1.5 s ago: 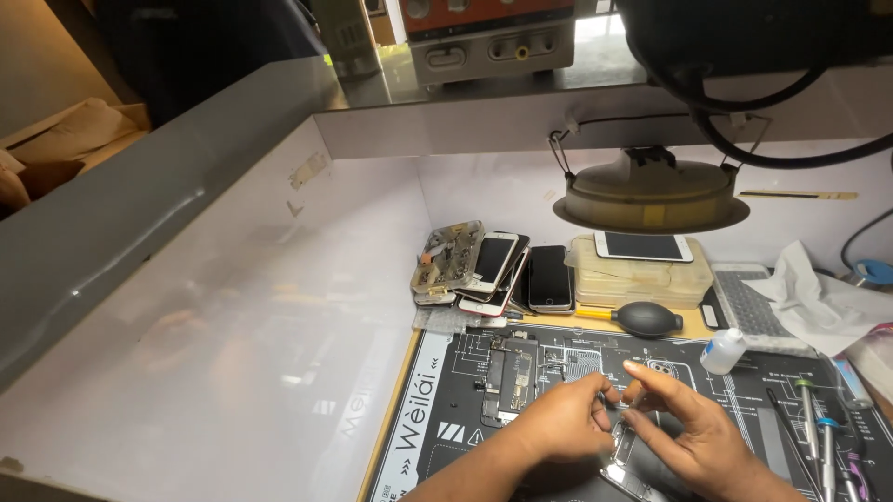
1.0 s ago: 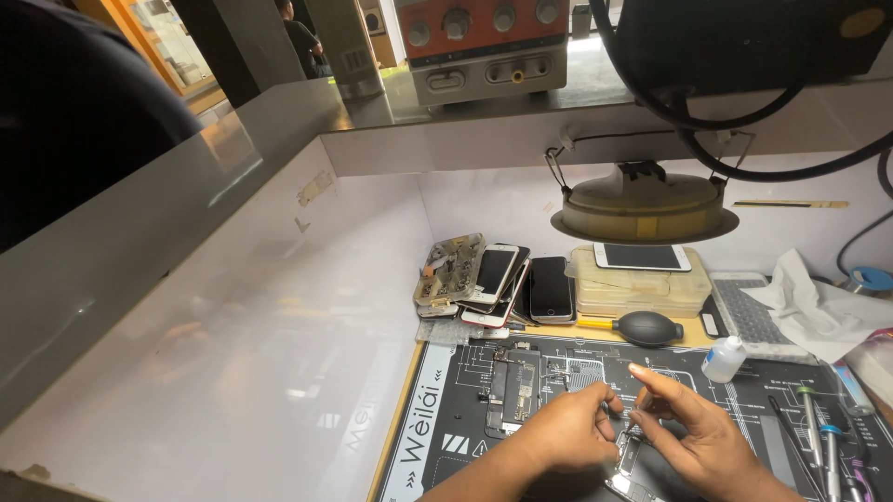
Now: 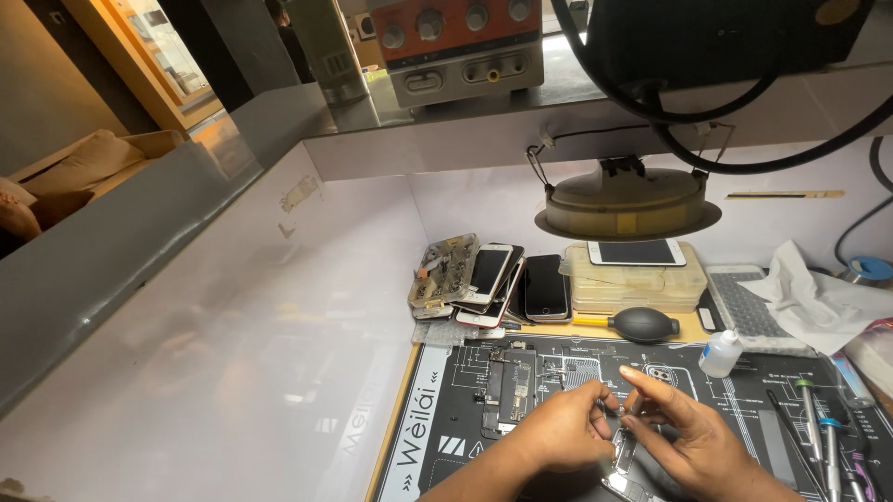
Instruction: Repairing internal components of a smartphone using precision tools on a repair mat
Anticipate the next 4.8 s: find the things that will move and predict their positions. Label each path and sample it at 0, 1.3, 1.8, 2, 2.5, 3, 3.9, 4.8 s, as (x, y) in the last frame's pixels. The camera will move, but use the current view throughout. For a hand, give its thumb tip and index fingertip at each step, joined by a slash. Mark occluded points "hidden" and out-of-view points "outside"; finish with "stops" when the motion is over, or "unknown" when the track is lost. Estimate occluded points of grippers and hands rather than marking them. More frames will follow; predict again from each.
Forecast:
red-capped precision screwdriver: (625, 404) (649, 395) (652, 397) (641, 401) (631, 410) (631, 410) (632, 407) (638, 405)
left hand: (607, 450)/(614, 414) (625, 440)/(614, 428) (591, 392)/(585, 392) (579, 382)/(570, 383) (575, 374)/(568, 372) (578, 386)/(580, 383) (594, 411)/(597, 405) (597, 419)/(599, 409)
right hand: (630, 426)/(623, 371) (647, 416)/(664, 349) (647, 420)/(657, 353) (639, 424)/(642, 357) (625, 431)/(618, 374) (625, 424)/(617, 376) (634, 422)/(625, 366) (639, 424)/(637, 362)

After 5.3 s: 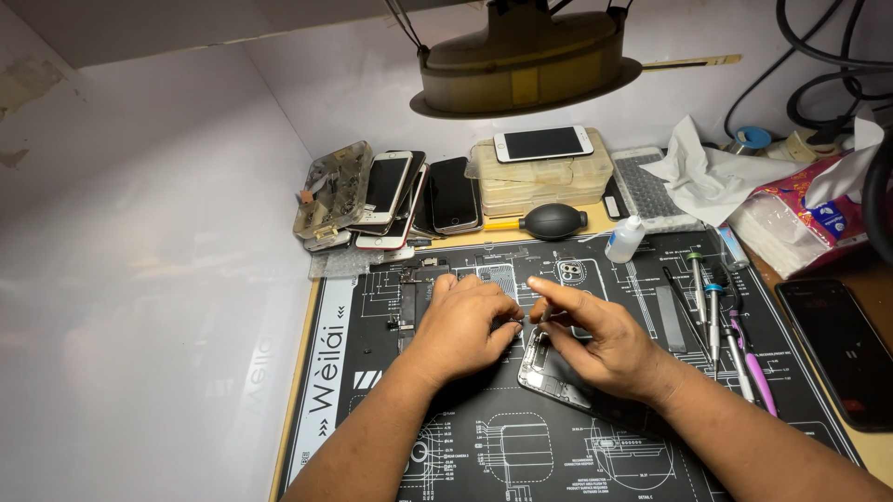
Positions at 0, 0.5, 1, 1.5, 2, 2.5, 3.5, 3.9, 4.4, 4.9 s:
red-capped precision screwdriver: (541, 314) (545, 313) (556, 305) (552, 308) (560, 302) (568, 294) (573, 290) (591, 279) (600, 285) (596, 323)
left hand: (514, 329)/(517, 318) (514, 328)/(517, 318) (514, 330)/(516, 318) (516, 338)/(517, 324) (520, 339)/(522, 324) (517, 326)/(512, 320) (485, 291)/(493, 285) (517, 325)/(524, 310) (552, 362)/(531, 326) (550, 361)/(533, 326)
right hand: (544, 326)/(530, 279) (545, 329)/(535, 275) (556, 324)/(556, 260) (553, 327)/(546, 269) (559, 320)/(566, 255) (562, 313)/(575, 249) (569, 309)/(578, 245) (587, 298)/(603, 230) (606, 299)/(595, 235) (584, 339)/(586, 332)

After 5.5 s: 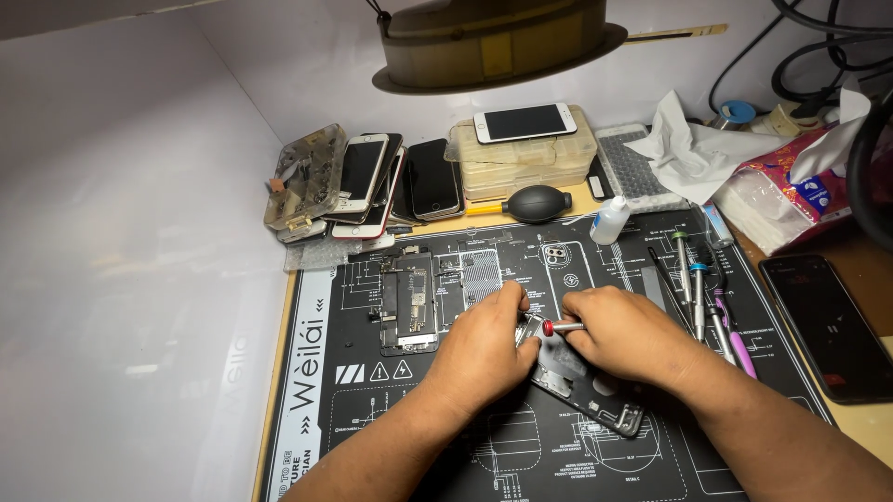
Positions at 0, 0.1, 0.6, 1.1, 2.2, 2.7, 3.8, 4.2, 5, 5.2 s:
red-capped precision screwdriver: (572, 328) (572, 328) (572, 324) (584, 303) (583, 306) (571, 321) (594, 297) (588, 303) (584, 309) (583, 310)
opened grey phone back housing: (578, 375) (573, 378) (566, 374) (566, 372) (560, 370) (560, 372) (525, 376) stops
left hand: (533, 345)/(523, 311) (532, 341)/(524, 308) (526, 325)/(524, 297) (514, 313)/(520, 297) (491, 293)/(506, 290) (499, 321)/(496, 320) (498, 288)/(487, 290) (512, 320)/(506, 302) (533, 340)/(535, 331) (532, 340)/(534, 333)
right hand: (575, 329)/(579, 331) (575, 331)/(582, 335) (572, 329)/(581, 334) (575, 310)/(570, 306) (573, 312)/(565, 304) (567, 327)/(577, 329) (582, 307)/(583, 308) (582, 311)/(577, 310) stops

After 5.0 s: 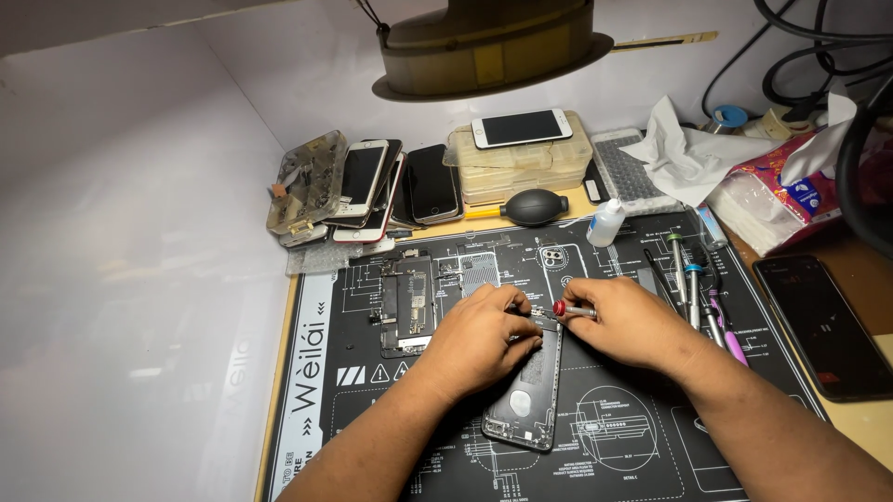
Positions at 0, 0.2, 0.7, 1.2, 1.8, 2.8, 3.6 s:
left hand: (532, 342)/(533, 333) (531, 342)/(533, 335) (531, 342)/(533, 334) (534, 340)/(535, 332) (537, 341)/(542, 331) (526, 330)/(529, 276) (521, 315)/(517, 311)

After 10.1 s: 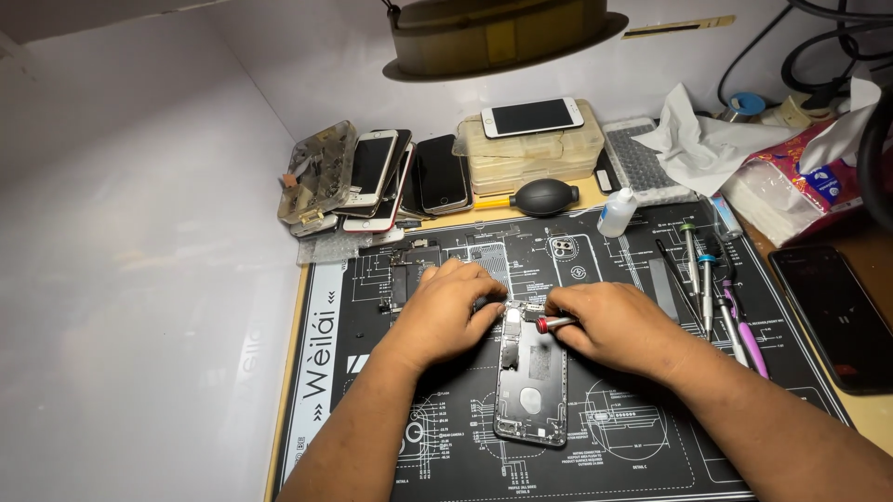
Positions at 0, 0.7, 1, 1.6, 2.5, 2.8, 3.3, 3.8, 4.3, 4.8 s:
red-capped precision screwdriver: (564, 322) (571, 311) (581, 299) (576, 307) (597, 264) (606, 236) (589, 251) (579, 269) (574, 269) (572, 275)
opened grey phone back housing: (532, 374) (531, 374) (530, 374) (538, 380) (535, 371) (532, 362) (532, 359) (517, 357) stops
left hand: (500, 311)/(503, 297) (501, 314)/(504, 299) (499, 313)/(500, 299) (527, 361)/(528, 294) (529, 384)/(514, 293) (530, 374)/(505, 294) (569, 395)/(527, 316) (537, 385)/(529, 298) (542, 386)/(529, 298) (544, 388)/(529, 296)
right hand: (557, 327)/(556, 318) (565, 321)/(565, 314) (575, 306)/(571, 301) (572, 317)/(578, 313) (576, 286)/(577, 275) (581, 264)/(582, 243) (583, 266)/(613, 198) (576, 277)/(575, 220) (572, 277)/(568, 224) (567, 283)/(561, 231)

